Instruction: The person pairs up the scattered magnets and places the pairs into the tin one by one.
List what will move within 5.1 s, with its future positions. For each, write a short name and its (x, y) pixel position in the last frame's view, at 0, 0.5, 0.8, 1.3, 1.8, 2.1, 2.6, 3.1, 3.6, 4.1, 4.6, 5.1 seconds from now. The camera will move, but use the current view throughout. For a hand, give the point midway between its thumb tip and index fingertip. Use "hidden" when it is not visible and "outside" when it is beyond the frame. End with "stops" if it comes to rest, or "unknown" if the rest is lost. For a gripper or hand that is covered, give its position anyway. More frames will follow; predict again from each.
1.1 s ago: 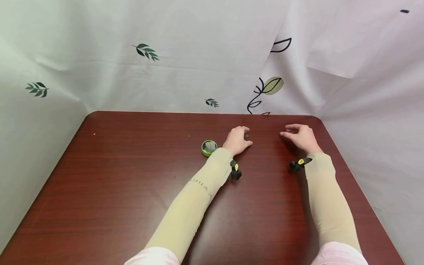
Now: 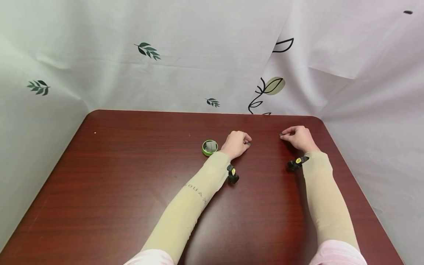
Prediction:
small dark round magnet: (282, 135) (277, 141) (275, 143) (271, 144) (266, 145) (263, 145) (258, 146) (255, 146) stops
left hand: (247, 143) (248, 146) (248, 146) (247, 147) (247, 146) (247, 146) (247, 146) (247, 146) (246, 143) (246, 137) (236, 135) (222, 138)
right hand: (279, 136) (276, 141) (274, 143) (269, 145) (264, 146) (260, 146) (254, 147) (252, 147) (251, 147) (250, 146) (249, 146) (246, 146)

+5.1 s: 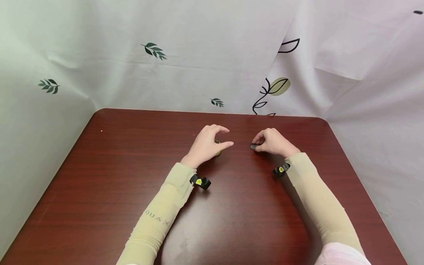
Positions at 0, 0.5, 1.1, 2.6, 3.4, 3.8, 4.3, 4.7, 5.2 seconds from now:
small dark round magnet: (252, 146) (252, 147) (252, 146) (251, 145) (248, 143) (246, 142) (241, 140) (239, 140) (236, 139)
small dark round magnet: (256, 146) (256, 145) (255, 145) (254, 144) (251, 141) (248, 140) (244, 139) (241, 139) (239, 138)
left hand: (227, 137) (216, 137) (211, 140) (211, 147) stops
right hand: (250, 147) (250, 147) (250, 147) (249, 145) (247, 143) (244, 142) (240, 141) (237, 140) (234, 140)

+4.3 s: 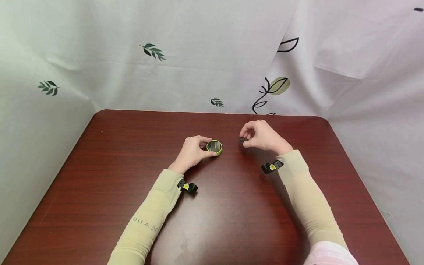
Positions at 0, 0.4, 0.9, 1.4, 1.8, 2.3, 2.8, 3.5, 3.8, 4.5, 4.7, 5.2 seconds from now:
small dark round magnet: (241, 140) (238, 140) (236, 139) (233, 139) (230, 139) (227, 140) (224, 142) (223, 143) (222, 144) (219, 144) (218, 144) (216, 144)
small dark round magnet: (244, 139) (241, 139) (239, 138) (235, 138) (233, 139) (230, 140) (228, 142) (226, 143) (225, 144) (222, 144) (221, 143) (219, 143)
right hand: (239, 141) (237, 140) (234, 140) (230, 140) (227, 140) (224, 142) (222, 143) (220, 145) (218, 145) (215, 146) stops

